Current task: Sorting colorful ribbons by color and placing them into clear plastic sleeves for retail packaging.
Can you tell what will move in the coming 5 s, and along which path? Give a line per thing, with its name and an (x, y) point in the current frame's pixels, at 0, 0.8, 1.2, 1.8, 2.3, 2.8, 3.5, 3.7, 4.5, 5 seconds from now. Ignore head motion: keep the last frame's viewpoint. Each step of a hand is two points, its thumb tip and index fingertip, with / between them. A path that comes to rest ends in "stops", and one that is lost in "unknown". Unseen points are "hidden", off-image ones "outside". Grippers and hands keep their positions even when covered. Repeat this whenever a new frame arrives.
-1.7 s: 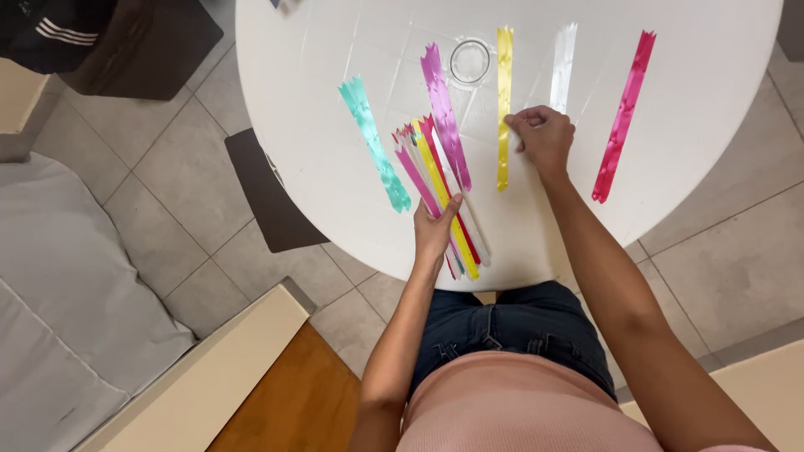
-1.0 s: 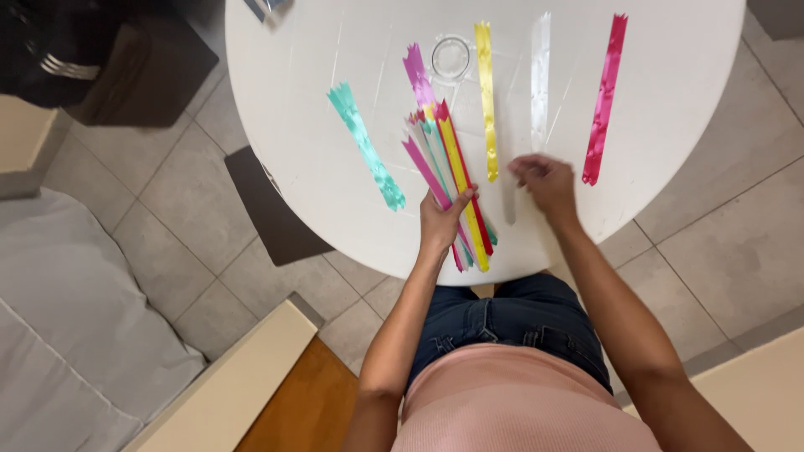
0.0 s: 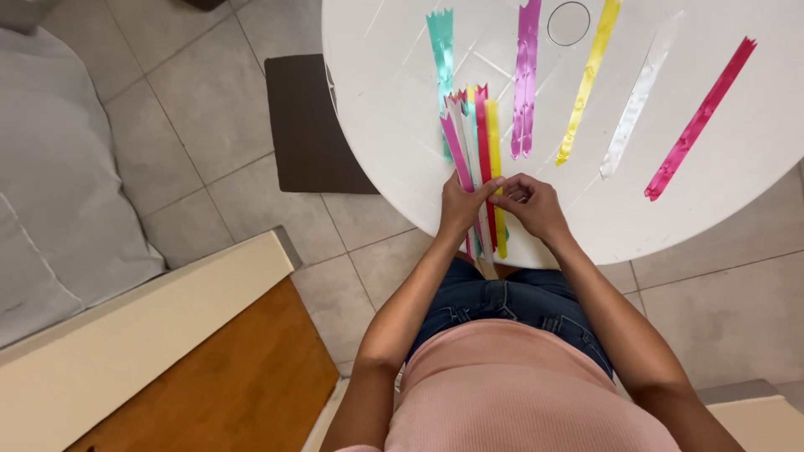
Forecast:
bundle of multicolored ribbons: (475, 173) (447, 179) (450, 174) (432, 179) (459, 184) (465, 173) (440, 177) (426, 181) (471, 172) (460, 174)
yellow ribbon: (498, 178) (578, 86) hidden hidden hidden hidden hidden hidden hidden hidden
white ribbon: hidden hidden hidden (456, 185) (636, 97) hidden hidden hidden hidden hidden
red ribbon: (486, 171) (455, 171) (461, 167) (433, 176) (467, 178) (475, 165) (501, 154) (523, 137) (706, 121) (706, 121)
teal ribbon: hidden hidden hidden hidden hidden hidden (457, 170) (442, 175) (488, 166) (483, 174)
purple ribbon: hidden hidden hidden hidden hidden hidden (442, 193) (429, 196) (469, 189) (467, 192)
left hand: (506, 176)/(485, 164) (466, 179)/(459, 171) (464, 180)/(461, 168) (452, 180)/(437, 170) (473, 184)/(472, 181) (480, 175)/(479, 167) (462, 183)/(451, 172) (446, 185)/(435, 175) (489, 181)/(476, 169) (478, 178)/(466, 166)
right hand: (488, 200)/(498, 193) (570, 104)/(576, 106) (513, 156)/(521, 156) (459, 198)/(465, 189) (631, 104)/(633, 105) (536, 151)/(542, 156) (501, 162)/(508, 160) (523, 144)/(530, 145) (627, 143)/(631, 141) (483, 186)/(488, 178)

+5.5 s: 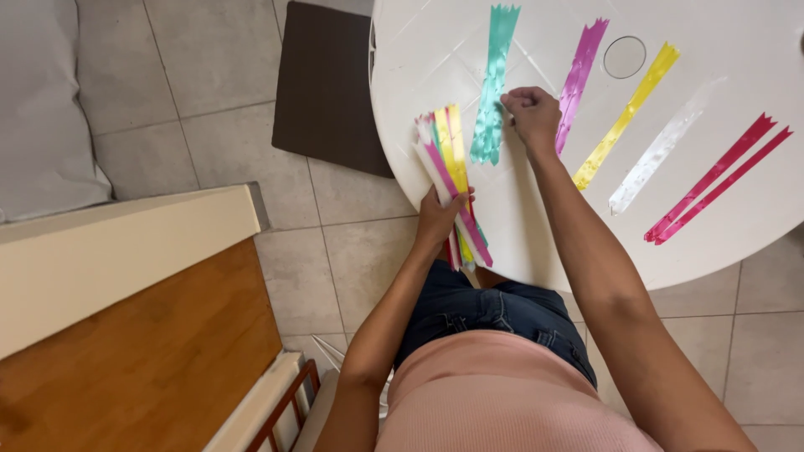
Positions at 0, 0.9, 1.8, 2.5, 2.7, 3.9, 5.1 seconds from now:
bundle of multicolored ribbons: (452, 187) (485, 177) (509, 179) (487, 176) (478, 176) (509, 185) (515, 182)
purple ribbon: (459, 203) (553, 132) hidden hidden hidden hidden hidden
white ribbon: hidden hidden (522, 185) (518, 186) (641, 154) hidden hidden
yellow ribbon: hidden hidden hidden hidden (491, 172) (581, 160) hidden
yellow ribbon: hidden hidden hidden hidden hidden (515, 184) (534, 186)
left hand: (467, 193)/(462, 184) (508, 188)/(494, 175) (527, 190)/(516, 176) (512, 190)/(495, 172) (505, 189)/(489, 175) (531, 191)/(521, 183) (542, 193)/(524, 180)
right hand: (500, 100)/(510, 95) (553, 145)/(553, 150) (536, 206)/(540, 201) (517, 201)/(520, 196) (627, 167)/(627, 161) (573, 180)/(575, 176) (525, 201)/(533, 197)

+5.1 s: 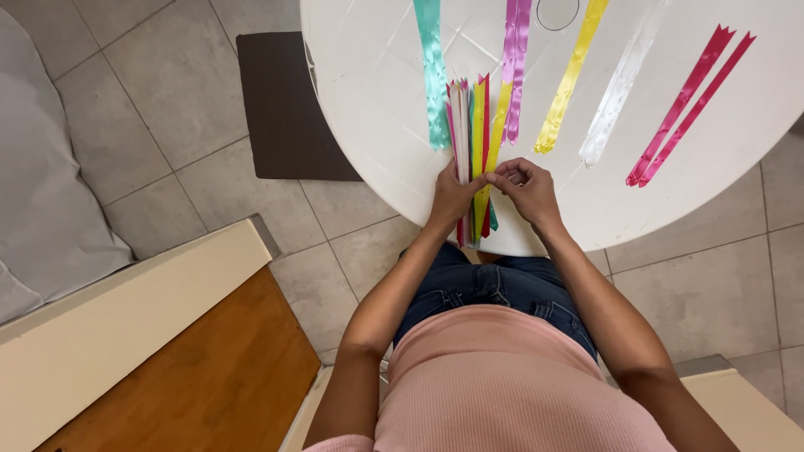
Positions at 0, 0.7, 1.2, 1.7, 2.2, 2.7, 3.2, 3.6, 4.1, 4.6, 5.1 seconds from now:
bundle of multicolored ribbons: (470, 162) (469, 163) (473, 158) (475, 158) (455, 166) (475, 163) (486, 180) (488, 181) (485, 177) (471, 170) (475, 177)
yellow ribbon: (492, 161) (574, 68) hidden hidden hidden hidden hidden hidden hidden hidden hidden
yellow ribbon: hidden (476, 158) (482, 155) (505, 158) (570, 68) hidden hidden hidden hidden hidden hidden
red ribbon: hidden (483, 159) (488, 152) (489, 149) (468, 157) (491, 159) (665, 118) (672, 111) hidden hidden hidden
white ribbon: hidden hidden hidden hidden hidden hidden hidden hidden (499, 177) (497, 166) (621, 83)
left hand: (496, 167)/(480, 157) (494, 173)/(479, 162) (486, 153)/(482, 153) (492, 155)/(485, 153) (470, 161)/(468, 161) (493, 162)/(487, 166) (502, 181)/(500, 178) (498, 186)/(501, 173) (513, 188)/(502, 176) (496, 169)/(486, 178) (492, 170)/(491, 171)
right hand: (486, 178)/(495, 171) (577, 65)/(583, 72) (510, 143)/(517, 150) (491, 145)/(499, 148) (569, 62)/(579, 53) (487, 164)/(495, 160) (674, 117)/(678, 114) (671, 115)/(676, 115) (499, 172)/(507, 168) (498, 159)/(502, 159) (630, 68)/(632, 68)

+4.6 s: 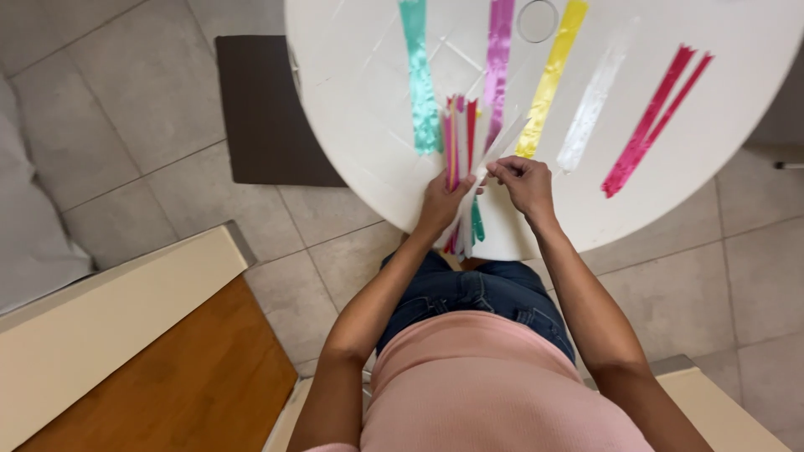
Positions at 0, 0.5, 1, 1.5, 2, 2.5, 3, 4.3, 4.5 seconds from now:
bundle of multicolored ribbons: (461, 176) (465, 182) (488, 176) (474, 183) (478, 180) (460, 177) (462, 176) (450, 183) (449, 182)
white ribbon: (485, 172) (599, 96) hidden hidden hidden hidden hidden hidden hidden
white ribbon: hidden (487, 177) (504, 181) (602, 98) hidden hidden hidden hidden hidden
white ribbon: hidden hidden hidden hidden hidden (481, 182) (511, 160) hidden hidden
white ribbon: hidden hidden hidden hidden hidden (477, 185) (479, 177) (594, 95) (592, 95)
left hand: (486, 175)/(475, 184) (482, 176)/(480, 177) (517, 179)/(501, 176) (497, 185)/(491, 180) (498, 184)/(495, 176) (485, 183)/(470, 180) (491, 182)/(472, 173) (466, 184)/(461, 178) (465, 181)/(462, 175)
right hand: (487, 165)/(490, 166) (607, 82)/(609, 83) (512, 172)/(512, 169) (587, 103)/(593, 103) (556, 134)/(559, 130) (475, 173)/(485, 171) (513, 176)/(517, 173) (599, 88)/(598, 89) (598, 82)/(612, 86)

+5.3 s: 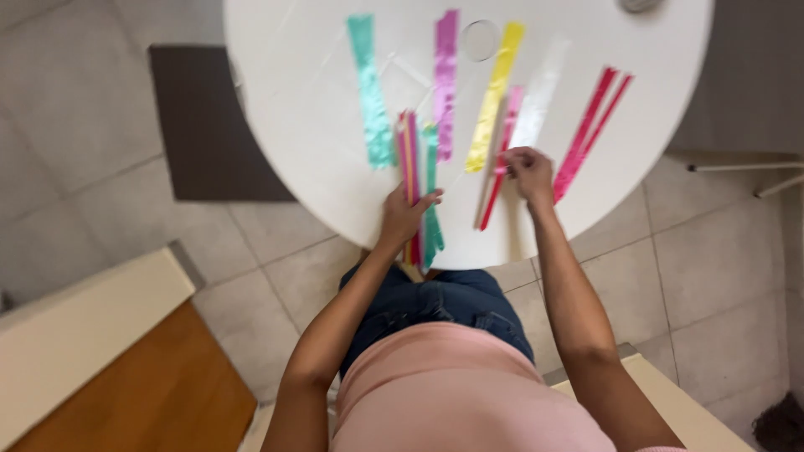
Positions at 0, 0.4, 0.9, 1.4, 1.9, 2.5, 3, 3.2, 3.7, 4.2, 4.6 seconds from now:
bundle of multicolored ribbons: (417, 190) (422, 194) (437, 187) (392, 201) (358, 208) (354, 203) (350, 206) (368, 193) (373, 185) (347, 207) (368, 195)
red ribbon: (501, 158) (595, 138) hidden hidden hidden hidden hidden hidden hidden hidden hidden
teal ribbon: (431, 192) (435, 199) (454, 193) (414, 127) (369, 95) hidden hidden hidden hidden hidden hidden
white ribbon: hidden hidden hidden (405, 205) (372, 211) (386, 161) (537, 111) (533, 109) hidden hidden hidden
teal ribbon: hidden hidden hidden hidden hidden hidden hidden hidden (397, 187) (372, 94) hidden
left hand: (437, 195)/(431, 187) (441, 198)/(435, 190) (453, 191)/(445, 187) (411, 197)/(400, 189) (369, 196)/(366, 191) (373, 195)/(366, 193) (362, 200)/(358, 192) (380, 188)/(379, 180) (391, 181)/(383, 179) (362, 202)/(359, 198) (383, 195)/(379, 184)
right hand: (504, 154)/(505, 152) (597, 130)/(601, 132) (490, 174)/(488, 166) (412, 122)/(415, 125) (377, 105)/(383, 96) (382, 137)/(389, 140) (543, 87)/(546, 89) (541, 89)/(549, 85) (390, 183)/(399, 175) (368, 77)/(375, 72) (350, 152)/(348, 161)

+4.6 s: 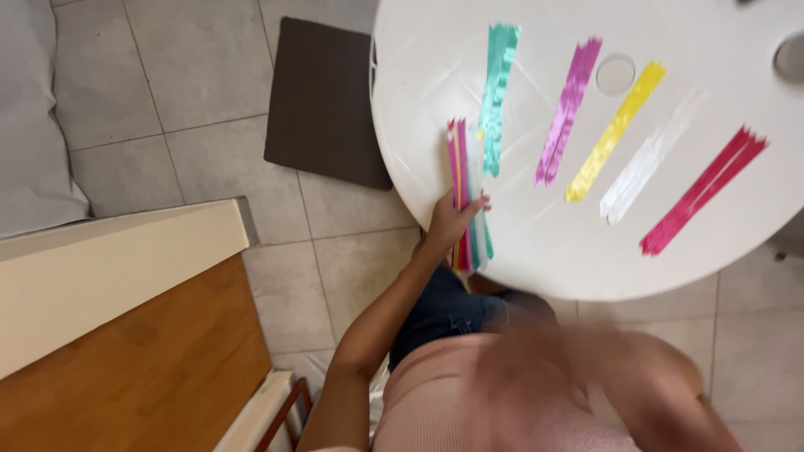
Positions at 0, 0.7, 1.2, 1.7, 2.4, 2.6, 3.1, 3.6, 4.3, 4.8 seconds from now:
bundle of multicolored ribbons: (467, 196) (513, 174) (530, 204) (529, 192) (556, 209) (558, 209) (566, 206) (539, 208) (554, 214) (560, 208)
red ribbon: hidden hidden (530, 202) (532, 190) (669, 202) (692, 193) hidden hidden hidden hidden
white ribbon: hidden hidden hidden hidden hidden hidden (573, 209) (652, 160) hidden hidden
left hand: (484, 200)/(480, 188) (512, 194)/(512, 198) (540, 196)/(543, 204) (541, 197)/(538, 203) (569, 210)/(568, 216) (563, 212)/(574, 212) (585, 215)/(579, 206) (553, 205)/(545, 192) (552, 206)/(554, 192) (597, 219)/(575, 213)
right hand: (511, 148)/(498, 156) (591, 242)/(621, 237) (529, 181)/(526, 188) (522, 189)/(534, 184) (683, 193)/(686, 192) (699, 188)/(706, 187) (576, 205)/(578, 202) (651, 158)/(655, 157) (564, 204)/(569, 206) (590, 202)/(572, 192)

